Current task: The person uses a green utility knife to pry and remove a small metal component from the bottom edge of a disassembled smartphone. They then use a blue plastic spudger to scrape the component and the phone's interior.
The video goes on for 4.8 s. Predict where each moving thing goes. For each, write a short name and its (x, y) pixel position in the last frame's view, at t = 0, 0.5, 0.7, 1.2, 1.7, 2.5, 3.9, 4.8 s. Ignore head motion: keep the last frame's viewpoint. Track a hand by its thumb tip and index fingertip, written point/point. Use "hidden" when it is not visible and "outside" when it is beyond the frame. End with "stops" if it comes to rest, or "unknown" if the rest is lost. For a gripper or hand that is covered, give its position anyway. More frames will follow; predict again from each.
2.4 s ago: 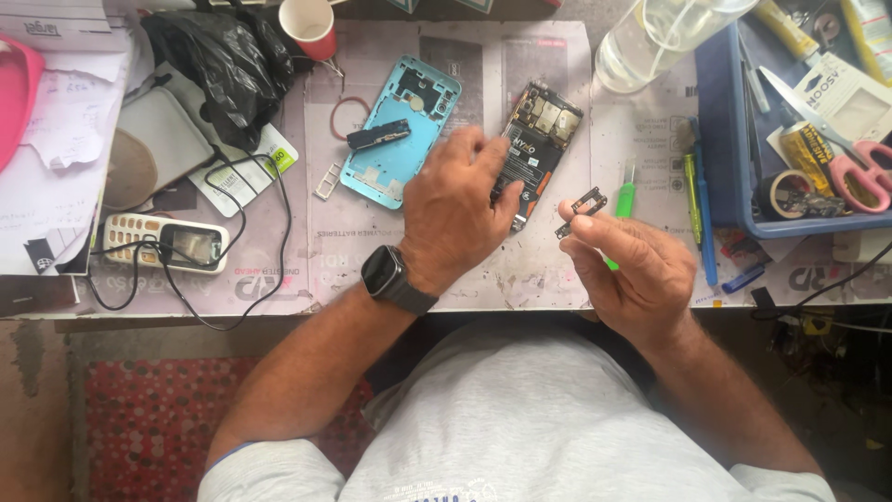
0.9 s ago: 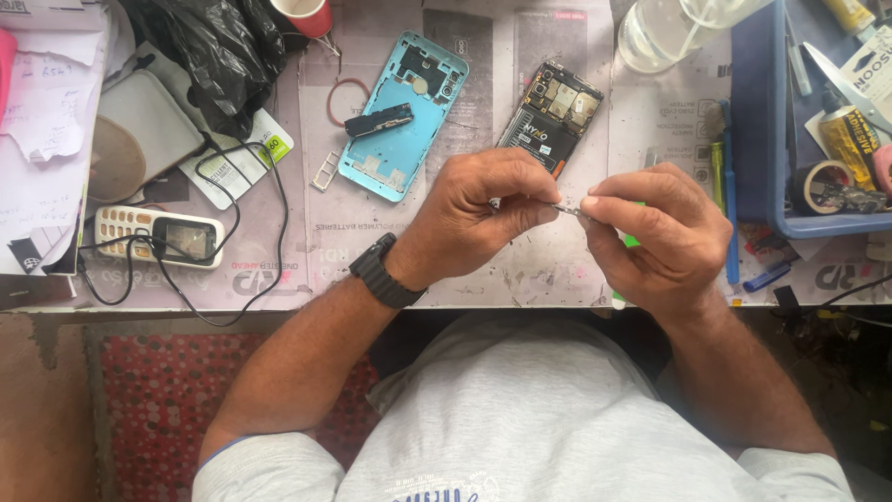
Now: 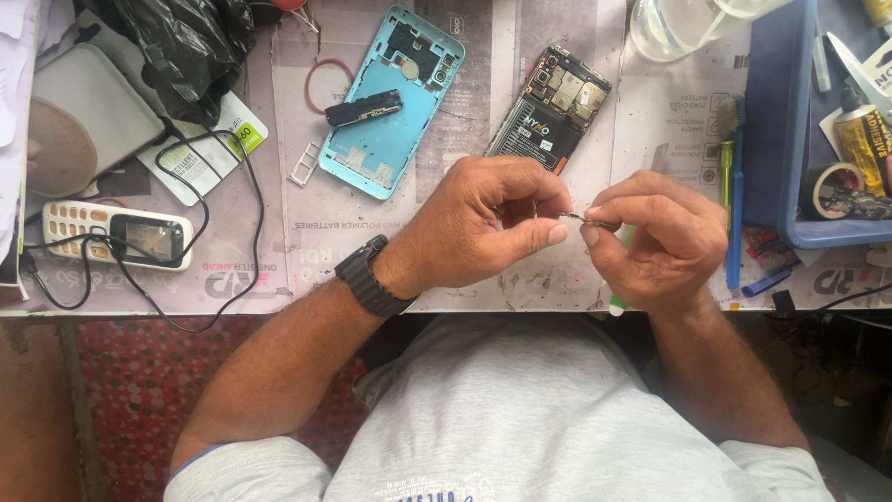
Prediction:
left hand: (563, 230)/(564, 221) (552, 202)/(554, 204) (553, 202)/(556, 201) (552, 207)/(561, 187) (551, 209)/(561, 190) (556, 207)/(560, 198) (553, 208)/(557, 201) (558, 217)/(563, 200)
right hand: (590, 219)/(598, 210) (576, 216)/(593, 188) (583, 214)/(594, 185) (585, 221)/(596, 192) (585, 224)/(595, 191) (584, 223)/(593, 205) stops

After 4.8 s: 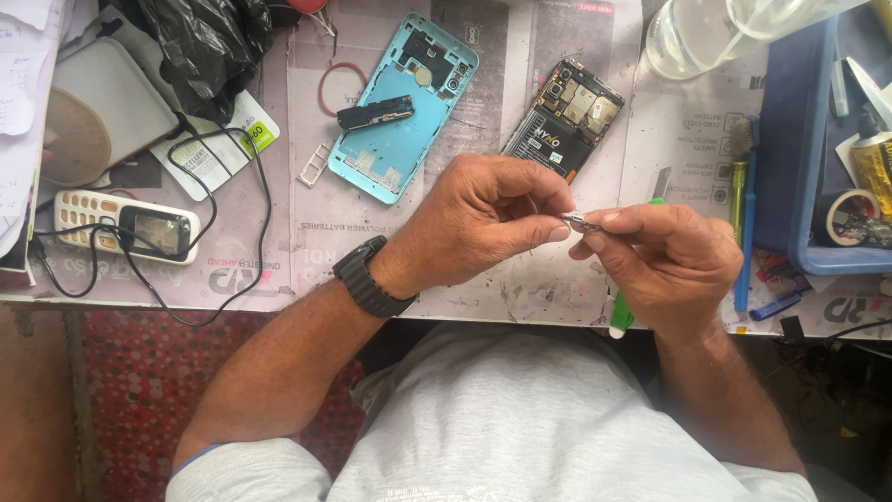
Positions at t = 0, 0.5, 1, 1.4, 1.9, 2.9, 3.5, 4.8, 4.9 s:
small phone circuit board: (580, 223) (549, 224) (544, 221) (552, 211) (553, 220) (560, 212) stops
green utility knife: (638, 258) (638, 258) (638, 258) (623, 262) (784, 278) (719, 261) (718, 276) stops
left hand: (565, 231)/(572, 214) (536, 230)/(540, 220) (525, 226)/(533, 216) (535, 208)/(543, 187) (535, 217)/(540, 202) (538, 212)/(547, 198) (540, 209)/(550, 198) (538, 207)/(550, 193) (536, 204)/(546, 190)
right hand: (596, 237)/(607, 219) (605, 240)/(638, 213) (694, 254)/(733, 218) (626, 243)/(618, 215) (699, 280)/(711, 237) (605, 227)/(619, 201) (590, 226)/(612, 203) (584, 221)/(612, 210) (585, 219)/(613, 208)

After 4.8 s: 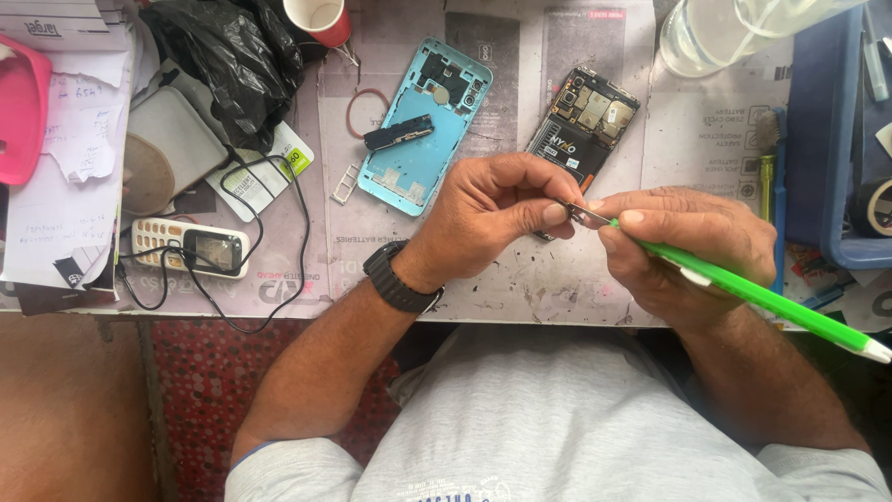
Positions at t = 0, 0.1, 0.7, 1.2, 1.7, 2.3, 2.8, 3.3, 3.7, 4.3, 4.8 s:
green utility knife: (736, 284) (736, 283) (735, 280) (729, 286) (732, 305) (737, 300) (735, 301) (731, 301) (727, 304) (729, 305) (709, 285)
right hand: (604, 225)/(631, 213) (605, 223)/(632, 212) (607, 218)/(631, 213) (603, 219)/(633, 215) (611, 248)/(643, 230) (617, 240)/(646, 225) (614, 238)/(642, 223) (605, 236)/(637, 224) (603, 230)/(634, 225) (604, 234)/(634, 228) (595, 234)/(623, 226)

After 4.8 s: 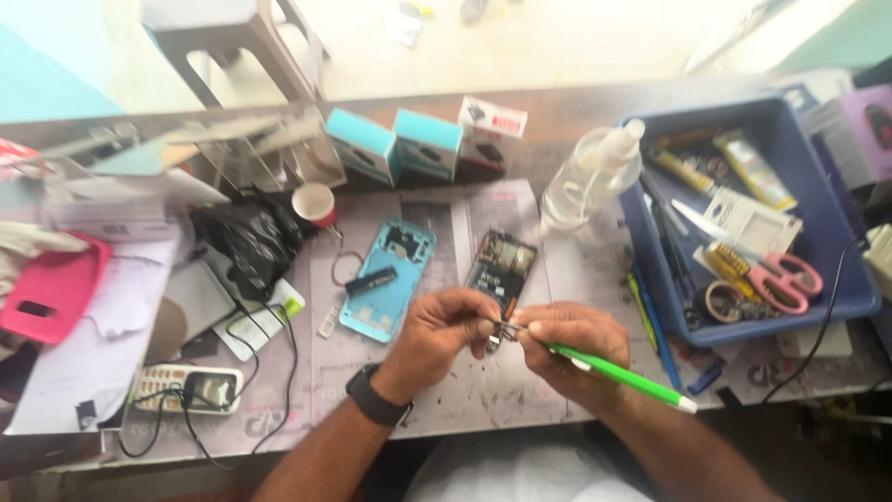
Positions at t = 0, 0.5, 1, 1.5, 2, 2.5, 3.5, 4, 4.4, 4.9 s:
small phone circuit board: (505, 330) (497, 321) (510, 332) (511, 331) (508, 331) (509, 332) (498, 322) (506, 328) (507, 329) (491, 318)
green utility knife: (606, 368) (630, 370) (614, 369) (611, 371) (610, 372) (613, 373) (612, 371) (608, 371) (606, 371) (645, 389)
right hand: (522, 341)/(537, 330) (541, 336)/(554, 326) (530, 335)/(549, 326) (526, 330)/(544, 324) (523, 329)/(542, 328) (531, 332)/(550, 326) (528, 330)/(546, 324) (522, 331)/(543, 324) (522, 331)/(539, 324) (561, 347)/(577, 330)

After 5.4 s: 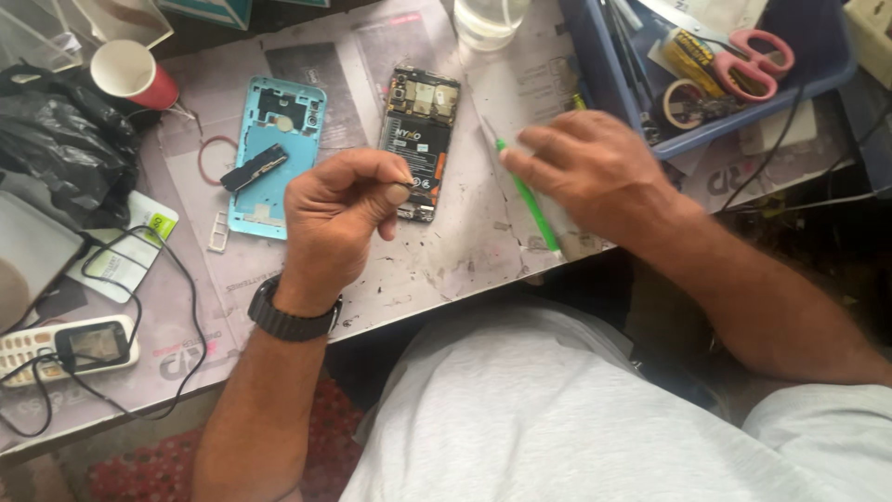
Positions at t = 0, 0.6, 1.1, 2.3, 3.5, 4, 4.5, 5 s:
small phone circuit board: (408, 187) (412, 192) (431, 196) (416, 116) (410, 129) (418, 127) (419, 126) (414, 133)
blue toothbrush: (593, 123) (593, 123) (613, 155) (540, 128) (494, 142) (507, 141) (513, 136) (577, 160)
left hand: (401, 188)/(400, 176) (400, 191)/(398, 179) (414, 194)/(413, 182) (417, 119)/(415, 110) (405, 139)/(401, 120) stops
right hand: (526, 164)/(503, 151) (583, 205)/(597, 164) (616, 195)/(622, 159) (523, 151)/(527, 108) (514, 159)/(484, 134) (533, 155)/(499, 128) (528, 155)/(500, 123) (592, 178)/(595, 134)

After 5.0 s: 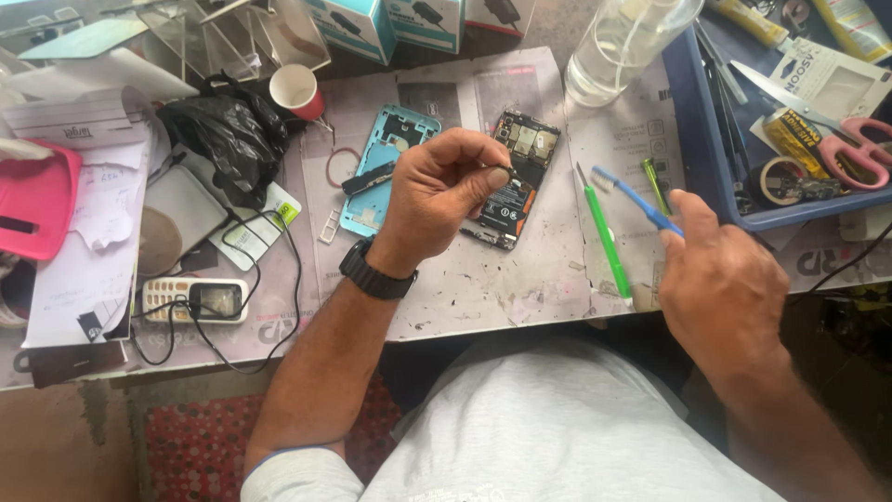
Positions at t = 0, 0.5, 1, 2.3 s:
small phone circuit board: (510, 174) (520, 190) (515, 219) (438, 251)
blue toothbrush: (659, 220) (641, 192) stops
left hand: (501, 176)/(500, 164) (510, 197)/(510, 185) (498, 221)/(500, 207) (352, 187)/(345, 229)
right hand: (672, 240)/(682, 199) (625, 232)/(625, 206) (525, 235)/(526, 213) (461, 270)/(457, 258)

